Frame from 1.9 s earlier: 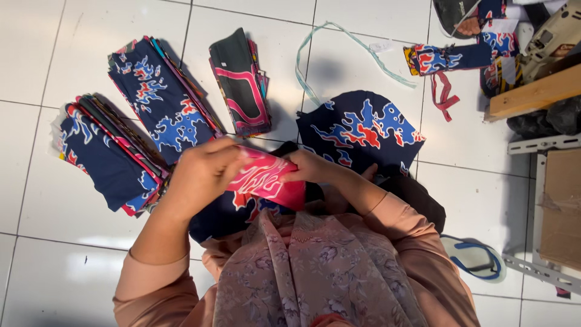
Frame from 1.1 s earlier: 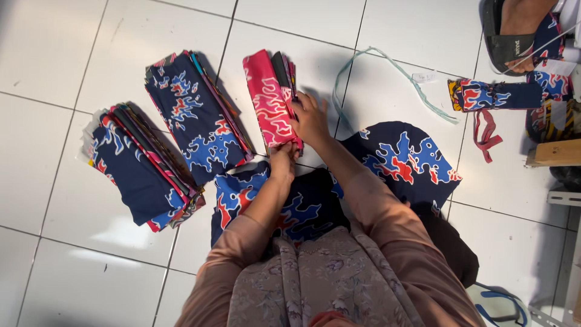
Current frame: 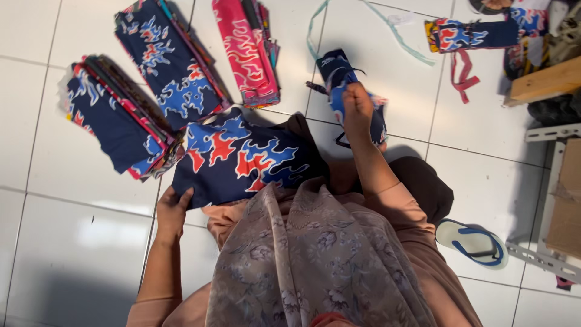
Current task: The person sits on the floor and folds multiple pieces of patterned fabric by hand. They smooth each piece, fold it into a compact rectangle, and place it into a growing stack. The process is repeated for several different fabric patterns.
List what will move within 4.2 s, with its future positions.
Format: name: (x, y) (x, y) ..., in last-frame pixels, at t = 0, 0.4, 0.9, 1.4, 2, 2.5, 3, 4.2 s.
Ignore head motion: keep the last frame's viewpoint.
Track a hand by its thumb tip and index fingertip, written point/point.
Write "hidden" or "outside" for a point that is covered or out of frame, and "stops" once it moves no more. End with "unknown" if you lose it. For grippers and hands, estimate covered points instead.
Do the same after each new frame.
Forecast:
navy flame-patterned fabric piece: (350, 98) (234, 145) (213, 153) (232, 142) (215, 172) (178, 211) (277, 185) (239, 170)
navy flame-patterned fabric piece: (241, 162) (240, 179) (240, 179) hidden hidden hidden hidden hidden
left hand: (192, 189)/(190, 181) (184, 183)/(202, 187) (167, 177)/(166, 188) (172, 171)/(172, 177) (184, 190)/(184, 179) (191, 133)/(207, 113) (221, 112)/(248, 114) (130, 141)/(129, 143)
right hand: (347, 94)/(345, 97) (227, 209)/(212, 194) (273, 145)/(265, 135) (318, 173)/(314, 168) (278, 167)/(274, 149) (263, 187)/(253, 168) (341, 83)/(331, 78) (380, 75)/(371, 71)

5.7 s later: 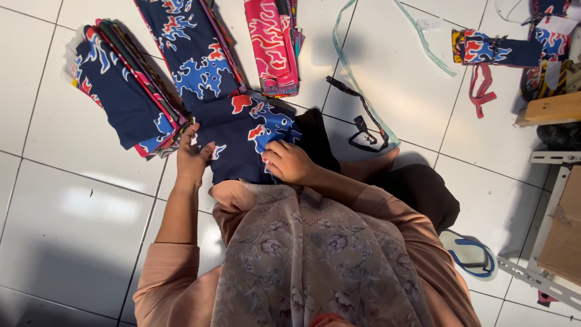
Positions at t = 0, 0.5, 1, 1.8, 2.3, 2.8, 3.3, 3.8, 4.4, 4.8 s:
navy flame-patterned fabric piece: (247, 138) (250, 146) (233, 143) (263, 158) (256, 149) (255, 165) (253, 159) (255, 150) (269, 169) (273, 169)
left hand: (213, 146)/(200, 127) (214, 129)/(194, 114) (203, 119)/(193, 113) (224, 136)/(216, 128) (200, 124)/(199, 121) (243, 146)/(238, 137) (233, 146)/(238, 138) (201, 125)/(192, 117) (263, 150)/(262, 146) (267, 152)/(269, 146)
right hand: (268, 165)/(264, 155) (271, 174)/(271, 171) (276, 99)/(271, 93) (289, 126)/(288, 122) (283, 111)/(283, 106) (254, 145)/(255, 137) (257, 150)/(258, 146) (284, 187)/(288, 179) (276, 164)/(279, 155) (278, 152)/(286, 150)

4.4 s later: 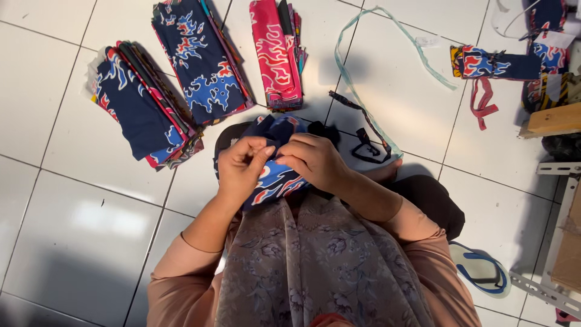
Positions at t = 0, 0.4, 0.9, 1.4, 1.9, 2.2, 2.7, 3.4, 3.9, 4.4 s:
navy flame-patterned fabric piece: (274, 168) (278, 169) (290, 182) (378, 186) (473, 128) (391, 119) (281, 137) (301, 149) (294, 173) (309, 131)
left hand: (269, 150)/(268, 147) (273, 151)/(275, 146) (272, 205)/(275, 199) (272, 187)/(271, 182) (310, 145)/(311, 134) (258, 114)/(266, 105) (217, 161)/(223, 155) (182, 113)/(190, 105) (287, 135)/(298, 142) (246, 127)/(270, 122)
right hand: (281, 162)/(284, 155) (283, 152)/(292, 149) (345, 240)/(347, 233) (480, 151)/(481, 154) outside (532, 44)/(535, 55) (348, 189)/(342, 188) (368, 211)/(365, 202) (309, 131)/(312, 128) (332, 82)/(333, 82)

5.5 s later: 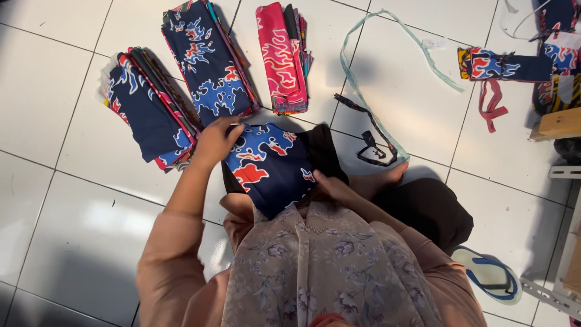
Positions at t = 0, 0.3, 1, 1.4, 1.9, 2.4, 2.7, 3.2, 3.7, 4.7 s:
pink patterned fabric piece: (281, 57) (281, 57) (281, 57) (281, 57) (286, 62) (301, 61) (289, 69) (297, 231) (351, 154) (259, 167)
navy flame-patterned fabric piece: (270, 168) (271, 165) (262, 148) (254, 167) (272, 176) (268, 177) (269, 192) stops
left hand: (241, 129)/(235, 122) (253, 133)/(245, 124) (216, 131)/(217, 119) (215, 143)/(208, 134) (258, 143)/(250, 132) (269, 132)/(264, 118) (264, 129)/(257, 85) (306, 153)/(308, 135) (293, 116)/(298, 104) (215, 169)/(205, 167)
right hand: (315, 174)/(313, 195) (312, 177)/(308, 180) (299, 178)/(291, 165) (293, 188)/(291, 185) (300, 93)/(308, 90) (316, 86)/(315, 83) (285, 114)/(276, 108) (340, 138)/(329, 132) (387, 92)/(380, 88) (308, 184)/(307, 193)

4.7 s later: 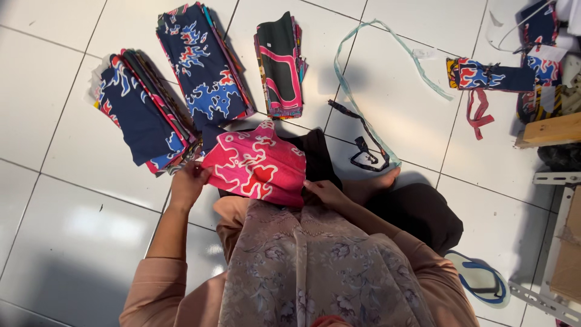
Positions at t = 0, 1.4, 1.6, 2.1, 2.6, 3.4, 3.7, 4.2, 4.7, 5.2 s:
pink patterned fabric piece: (256, 167) (256, 148) (257, 157) (281, 47) (281, 58) (281, 58) (281, 58) (281, 58) (281, 58) hidden
navy flame-patterned fabric piece: (213, 138) (213, 138) (213, 138) (213, 138) (213, 138) (254, 161) (265, 152) (285, 85) (290, 68) (289, 74)
left hand: (209, 168)/(200, 166) (205, 158)/(211, 153) (238, 160)/(252, 160) (265, 50)/(268, 37) (238, 72)/(231, 61) (223, 153)/(226, 156) (241, 140)/(249, 140) (263, 73)/(261, 61) (282, 74)/(278, 64) (276, 80)/(276, 79)
right hand: (304, 183)/(303, 192) (305, 186)/(306, 183) (289, 200)/(289, 195) (347, 164)/(344, 149) (334, 168)/(332, 159) (263, 144)/(268, 140) (277, 129)/(276, 127) (301, 107)/(306, 89) (303, 92)/(307, 72) (299, 77)/(304, 75)

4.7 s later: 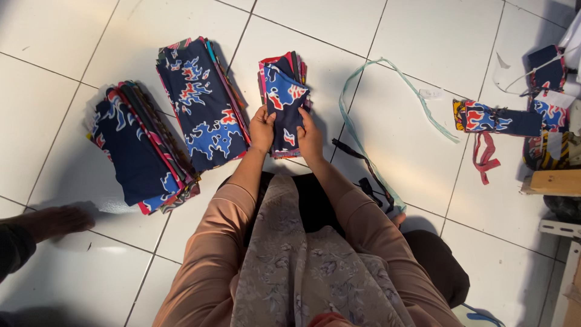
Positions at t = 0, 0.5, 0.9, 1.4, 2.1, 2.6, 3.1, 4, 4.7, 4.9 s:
light teal fabric strip: (369, 62) (369, 62) (369, 62) (369, 62) (411, 150) (466, 174) (470, 137) stops
black fabric strip: (368, 180) (368, 180) (368, 180) (368, 180) (403, 194) (494, 210) (522, 206) stops
tied multicolored fabric bundle with white label: (548, 134) (548, 134) (548, 134) (548, 134) (548, 134) (548, 134) (548, 134) (570, 111) (518, 104) (514, 107)
left hand: (277, 112)/(274, 102) (271, 116)/(271, 115) (265, 109)/(251, 100) (195, 104)/(163, 107) (257, 209)/(256, 196) (294, 203)/(288, 189) (367, 172)/(367, 146) (360, 171)/(362, 147) stops
right hand: (298, 129)/(302, 110) (294, 114)/(299, 112) (284, 121)/(301, 108) (351, 162)/(361, 148) (469, 189)/(468, 189) (535, 205)/(564, 205) (451, 121)/(459, 112) (537, 136)/(560, 131) (506, 113)/(542, 112) (514, 103)/(513, 105)

